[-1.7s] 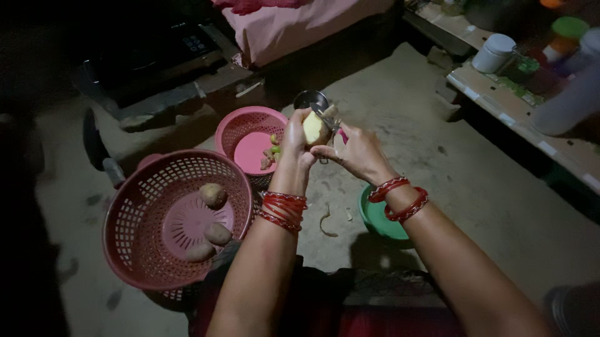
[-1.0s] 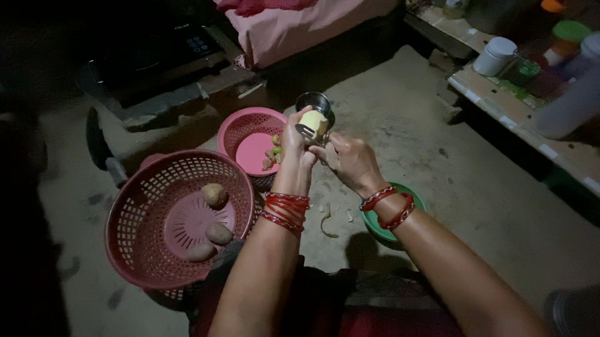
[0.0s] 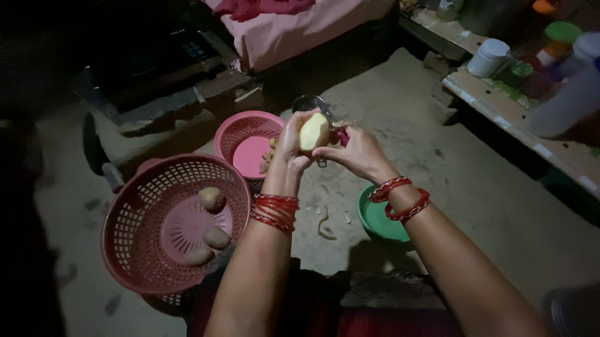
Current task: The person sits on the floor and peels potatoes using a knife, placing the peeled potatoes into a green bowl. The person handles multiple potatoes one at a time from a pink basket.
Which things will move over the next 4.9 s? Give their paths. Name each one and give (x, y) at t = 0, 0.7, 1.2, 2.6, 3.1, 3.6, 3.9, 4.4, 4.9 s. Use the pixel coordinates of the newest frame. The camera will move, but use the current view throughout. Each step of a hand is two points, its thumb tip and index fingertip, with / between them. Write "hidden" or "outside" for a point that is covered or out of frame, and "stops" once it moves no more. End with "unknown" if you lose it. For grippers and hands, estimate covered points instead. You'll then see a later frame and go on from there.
pink-handled peeler knife: (337, 131) (332, 129) (324, 137) (331, 128) (316, 142) (330, 127) (325, 130) stops
left hand: (308, 112)/(317, 110) (307, 110)/(317, 111) (302, 109)/(312, 106) (306, 109)/(316, 107) (300, 108)/(309, 106) (303, 109)/(315, 107) (302, 109)/(313, 108) (294, 109)/(313, 108) (299, 107)/(308, 107)
right hand: (314, 156)/(333, 132) (311, 155)/(332, 144) (311, 150)/(326, 156) (310, 153)/(325, 146) (304, 151)/(320, 157) (307, 153)/(326, 149) (306, 153)/(323, 158) (308, 139)/(320, 150) (307, 147)/(319, 154)

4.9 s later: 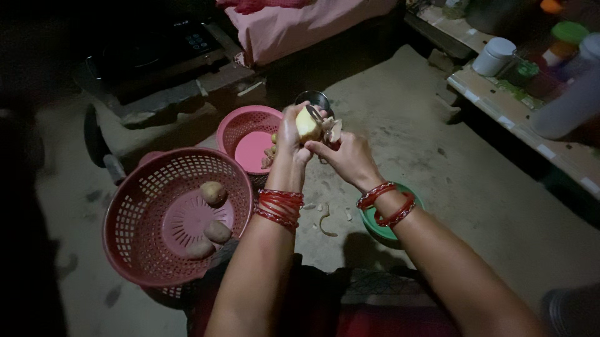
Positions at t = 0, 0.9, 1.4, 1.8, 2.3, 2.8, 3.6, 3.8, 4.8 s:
partly peeled potato: (309, 124) (318, 118) (314, 118) (309, 119) (317, 121) (314, 123) (316, 121) (325, 118) (328, 123)
pink-handled peeler knife: (326, 128) (337, 115) (334, 121) (331, 124) (320, 130) (335, 124) (335, 122) (341, 112) (347, 110)
left hand: (301, 104)/(311, 104) (305, 97)/(321, 105) (302, 99)/(307, 104) (299, 100)/(303, 104) (299, 99)/(311, 107) (304, 106)/(321, 110) (300, 105)/(321, 108) (313, 98)/(331, 110) (320, 104)/(335, 119)
right hand: (309, 145)/(322, 151) (330, 123)/(340, 142) (317, 131)/(333, 144) (316, 130)/(328, 145) (314, 137)/(327, 142) (315, 136)/(328, 135) (322, 127)/(335, 140) (332, 119)/(340, 135) (334, 121)/(347, 138)

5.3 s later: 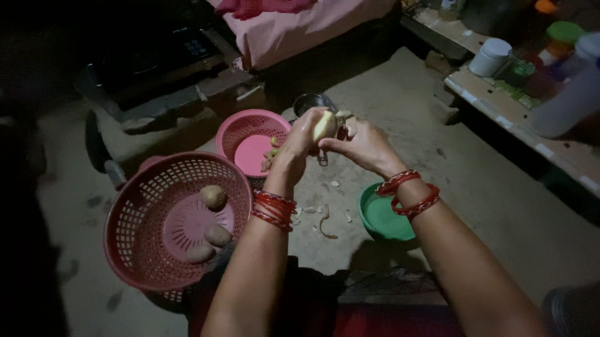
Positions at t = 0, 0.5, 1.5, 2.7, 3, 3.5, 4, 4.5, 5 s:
pink-handled peeler knife: (340, 122) (333, 126) (334, 128) (336, 128) (324, 135) (339, 120) (338, 123) (331, 127) (326, 136)
left hand: (317, 113)/(331, 113) (310, 108)/(330, 115) (314, 109)/(336, 117) (310, 109)/(331, 124) (303, 101)/(331, 121) (309, 99)/(329, 120) (311, 100)/(331, 119) (306, 101)/(329, 113) (310, 103)/(331, 120)
right hand: (320, 146)/(342, 140) (318, 146)/(341, 148) (315, 141)/(333, 143) (319, 139)/(338, 140) (321, 137)/(336, 140) (323, 133)/(344, 142) (318, 139)/(341, 143) (317, 138)/(339, 145) (320, 140)/(332, 131)

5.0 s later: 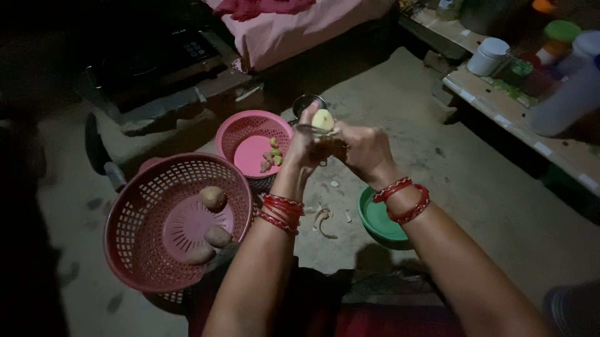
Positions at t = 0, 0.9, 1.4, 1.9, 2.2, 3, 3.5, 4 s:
partly peeled potato: (322, 124) (320, 126) (313, 129) stops
pink-handled peeler knife: (326, 137) (331, 132) (339, 126) (336, 131) (333, 133) (321, 142) (335, 134) (321, 146)
left hand: (310, 104)/(331, 121) (303, 100)/(332, 115) (303, 103)/(327, 115) (308, 112)/(324, 114) (308, 114)/(323, 115) (303, 115)/(312, 113) (306, 113)/(318, 115) (311, 113)/(318, 115)
right hand: (320, 141)/(332, 132) (324, 130)/(331, 137) (318, 140)/(339, 140) (314, 156)/(331, 144) (312, 156)/(336, 149) (311, 154)/(323, 133) (314, 158)/(333, 146) (312, 159)/(331, 155)

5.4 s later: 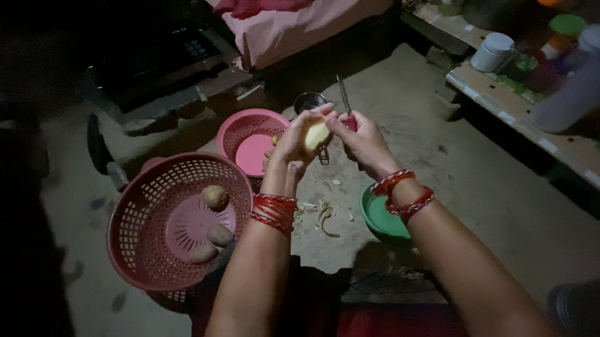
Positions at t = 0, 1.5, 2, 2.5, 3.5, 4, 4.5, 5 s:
partly peeled potato: (316, 137) (306, 130) (307, 133) (305, 129) (304, 134) (316, 146) (304, 135) (310, 135)
pink-handled peeler knife: (349, 111) (318, 137) (316, 144) (332, 129) (332, 124) (337, 135) (336, 125) (334, 132)
left hand: (316, 116)/(327, 106) (296, 109)/(300, 109) (296, 114)/(300, 114) (299, 105)/(308, 100) (304, 109)/(313, 101) (328, 127)/(334, 133) (295, 110)/(307, 109) (309, 109)/(318, 108)
right hand: (331, 121)/(336, 129) (304, 150)/(327, 148) (305, 153)/(323, 155) (311, 141)/(328, 143) (323, 131)/(326, 145) (341, 120)/(334, 154) (324, 131)/(335, 150) (311, 148)/(322, 147)

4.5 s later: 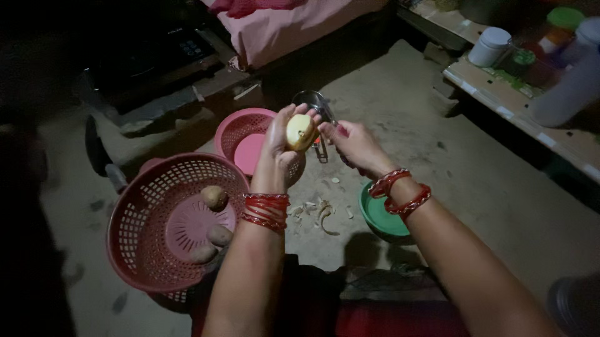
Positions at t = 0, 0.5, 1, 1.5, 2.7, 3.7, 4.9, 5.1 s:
pink-handled peeler knife: (333, 122) (331, 128) (328, 128) (326, 122) (313, 130) (324, 122) (312, 137) (315, 133)
left hand: (292, 106)/(304, 105) (306, 106)/(315, 104) (303, 105)/(313, 102) (295, 104)/(304, 96) (288, 105)/(295, 97) (297, 104)/(303, 103) (291, 104)/(298, 98) (287, 103)/(295, 97)
right hand: (321, 128)/(333, 146) (308, 145)/(319, 144) (307, 146)/(321, 145) (302, 146)/(321, 138) (298, 144)/(319, 150) (304, 150)/(319, 145) (302, 148)/(310, 139) (300, 147)/(316, 143)

